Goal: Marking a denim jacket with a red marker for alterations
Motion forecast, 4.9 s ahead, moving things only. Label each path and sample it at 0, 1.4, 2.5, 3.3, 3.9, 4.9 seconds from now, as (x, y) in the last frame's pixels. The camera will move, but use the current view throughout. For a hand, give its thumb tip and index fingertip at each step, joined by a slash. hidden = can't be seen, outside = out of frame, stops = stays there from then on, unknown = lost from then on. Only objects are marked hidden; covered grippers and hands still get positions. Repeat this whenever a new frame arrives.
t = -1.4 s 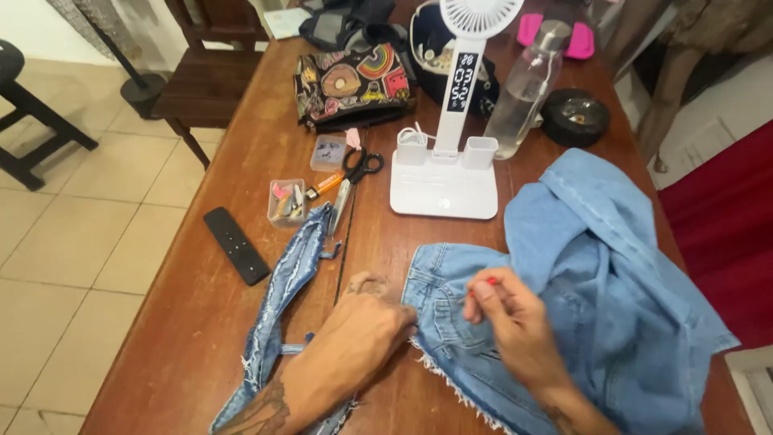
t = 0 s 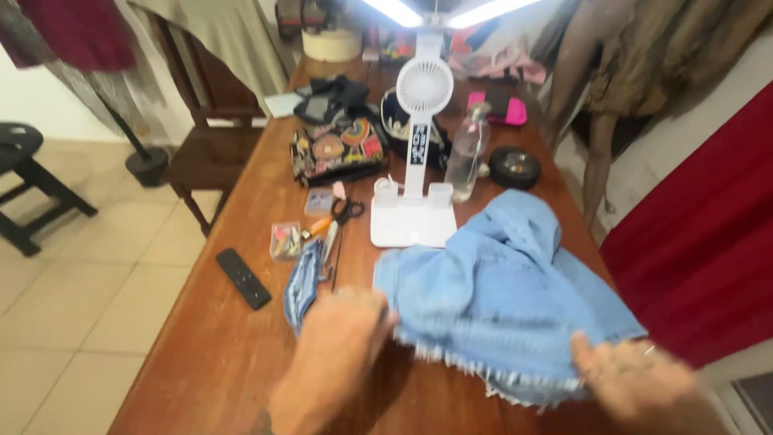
light blue denim jacket: (507, 302) (502, 311) (491, 304) stops
small red-handled marking tool: hidden (428, 337) (413, 358) (413, 357) (411, 356) (404, 360)
frayed denim waistband strip: (304, 284) (315, 313) (312, 306) stops
left hand: (396, 315)/(374, 323) (386, 380)/(385, 386) (377, 373)/(379, 384) (376, 371)/(379, 382) (369, 366)/(375, 380) (364, 364)/(370, 379)
right hand: (588, 361)/(579, 335) (405, 345)/(406, 348) (412, 360)/(407, 359) (411, 361)/(406, 359) (408, 356)/(405, 356) (403, 363)/(397, 362)

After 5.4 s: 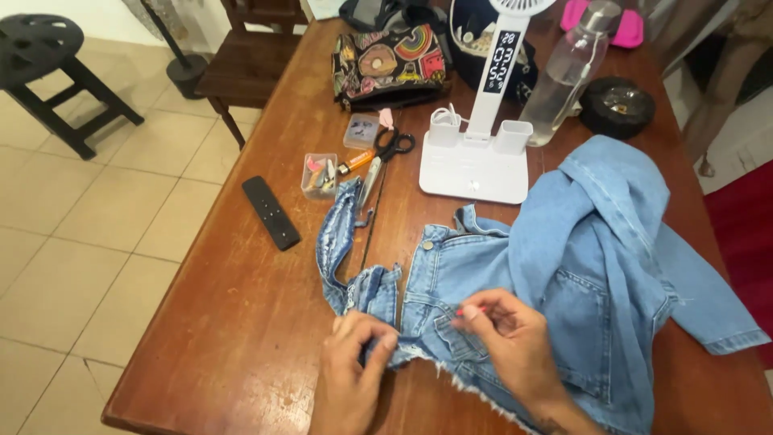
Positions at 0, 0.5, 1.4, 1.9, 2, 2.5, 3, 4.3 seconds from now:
small red-handled marking tool: (461, 313) (479, 290) (441, 322) (448, 314) (449, 316) (450, 315) (437, 324) (468, 291)
left hand: (392, 336)/(395, 346) (438, 336)/(428, 327) (411, 328)/(406, 339) (405, 321)/(401, 338) (406, 320)/(402, 337) (406, 320)/(401, 339) (405, 322)/(399, 340) (401, 318)/(395, 334)
right hand: (468, 310)/(464, 310) (466, 294)/(465, 288) (437, 326)/(433, 327) (448, 317)/(441, 315) (448, 319)/(440, 318) (450, 316)/(443, 315) (436, 328)/(430, 326) (473, 287)/(466, 288)

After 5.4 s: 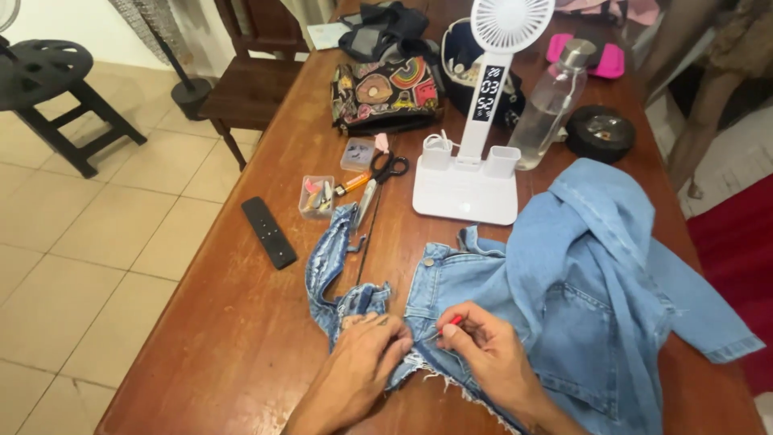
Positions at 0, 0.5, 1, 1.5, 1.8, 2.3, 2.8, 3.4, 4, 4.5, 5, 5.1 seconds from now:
small red-handled marking tool: (453, 323) (446, 332) (447, 330) (449, 327) (447, 328) (435, 340) (473, 308) (447, 325) (441, 337) (446, 330) (439, 338) (433, 343)
left hand: (410, 338)/(402, 354) (407, 339)/(397, 354) (406, 338)/(398, 354) (402, 333)/(394, 350) (402, 333)/(394, 350) (402, 335)/(396, 351) (410, 356)/(398, 353) (412, 349)/(396, 358) (408, 340)/(386, 356) (403, 332)/(385, 352) (402, 332)/(388, 352) (404, 335)/(392, 353)
right hand: (444, 327)/(439, 329) (438, 339)/(431, 335) (440, 338)/(432, 334) (442, 331)/(435, 329) (440, 334)/(432, 330) (426, 347)/(419, 343) (464, 312)/(462, 327) (439, 329)/(433, 336) (434, 343)/(428, 343) (440, 332)/(431, 336) (431, 345)/(423, 341) (425, 352)/(417, 343)

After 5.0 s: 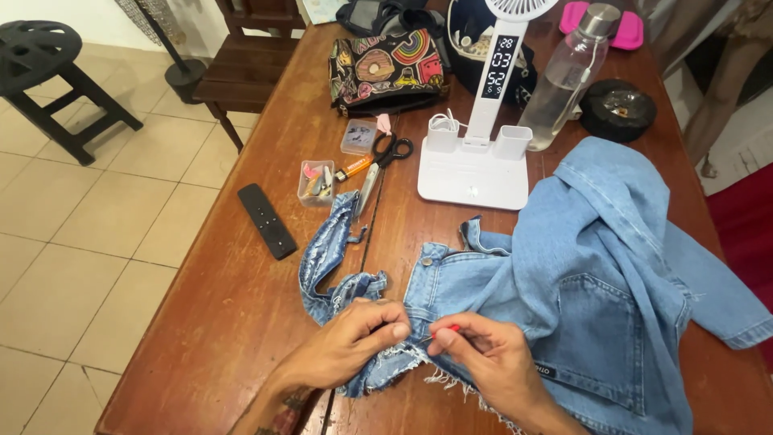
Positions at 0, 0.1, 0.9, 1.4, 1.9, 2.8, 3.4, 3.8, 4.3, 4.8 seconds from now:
light blue denim jacket: (580, 286) (578, 286) (584, 290) (602, 289) (606, 292) (595, 271) (594, 274) (594, 274) (596, 275) (603, 279)
small red-handled marking tool: (447, 329) (441, 335) (446, 328) (495, 289) (472, 288) (473, 307) (468, 302) (438, 309) (460, 302) (477, 306)
frayed denim waistband strip: (330, 284) (330, 284) (330, 286) (323, 278) (330, 280) (323, 270) (323, 269) (324, 267) (324, 268) (312, 267)
left hand: (409, 325)/(394, 344) (412, 327)/(398, 346) (404, 321)/(394, 342) (416, 333)/(406, 327) (449, 329)/(425, 327) (430, 309)/(415, 318) (426, 303)/(412, 317) (422, 297)/(416, 313) (421, 294)/(412, 311) (410, 312)/(389, 315)
right hand: (439, 337)/(431, 332) (432, 344)/(424, 334) (441, 332)/(430, 327) (486, 290)/(477, 293) (473, 284)/(463, 288) (459, 313)/(456, 313) (461, 299)/(452, 306) (437, 322)/(428, 309) (459, 300)/(448, 298) (467, 308)/(458, 310)

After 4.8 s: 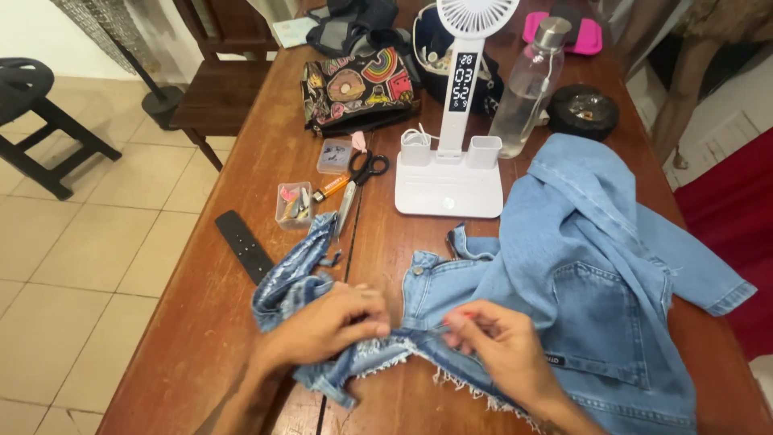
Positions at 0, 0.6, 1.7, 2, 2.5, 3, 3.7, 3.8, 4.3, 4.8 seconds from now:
light blue denim jacket: (575, 283) (570, 284) (555, 276) (558, 279) (558, 277) (573, 288) (570, 309) (574, 311) (565, 305) (559, 295)
small red-handled marking tool: (459, 318) (452, 312) (418, 339) (444, 325) (422, 339) (467, 309) (453, 356) (455, 367) (456, 369) (457, 340)
frayed denim waistband strip: (290, 292) (294, 301) (290, 299) (290, 298) (290, 295) (290, 297) (300, 307) (296, 310) (311, 314) (310, 317)
left hand: (391, 330)/(371, 335) (419, 333)/(409, 339) (399, 323)/(390, 335) (398, 322)/(387, 334) (399, 326)/(395, 337) (399, 338)/(390, 333) (421, 348)/(407, 359) (420, 355)/(417, 357) (416, 361)/(409, 361) (407, 360)/(406, 369)
right hand: (450, 321)/(441, 323) (445, 314)/(442, 315) (419, 347)/(409, 333) (444, 328)/(433, 325) (423, 343)/(414, 333) (468, 310)/(460, 304) (428, 378)/(431, 352) (463, 384)/(440, 361) (464, 389)/(451, 363) (444, 347)/(437, 342)

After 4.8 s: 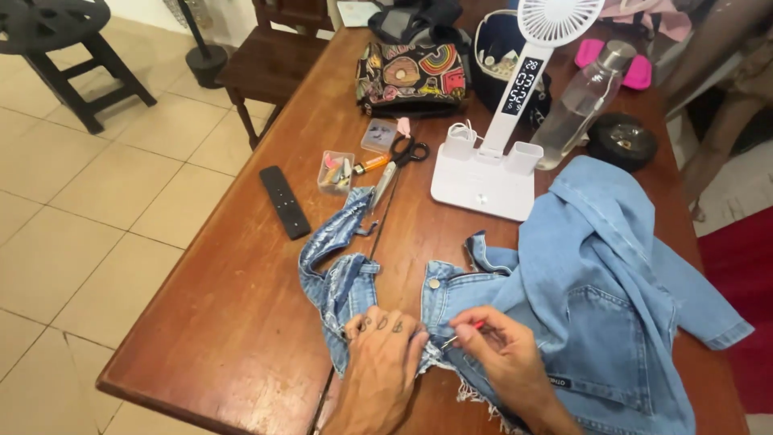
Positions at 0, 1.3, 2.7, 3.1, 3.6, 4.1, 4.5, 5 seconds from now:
small red-handled marking tool: (471, 327) (453, 329) (471, 297) (472, 298) (485, 311) (475, 311) (458, 320) (480, 302)
frayed denim waistband strip: (337, 278) (337, 275) (327, 278) (327, 278) (326, 273) (326, 275) (325, 275) (315, 277)
left hand: (423, 335)/(420, 343) (406, 325)/(409, 337) (423, 332)/(432, 332) (446, 350)/(426, 319) (443, 342)/(415, 353) (433, 340)/(424, 352) (426, 327)/(404, 343) (431, 338)/(420, 330)
right hand: (457, 332)/(451, 326) (454, 330)/(444, 328) (477, 302)/(468, 293) (476, 302)/(468, 294) (480, 310)/(471, 304) (468, 317)/(459, 318) (453, 322)/(445, 330) (479, 303)/(473, 304)

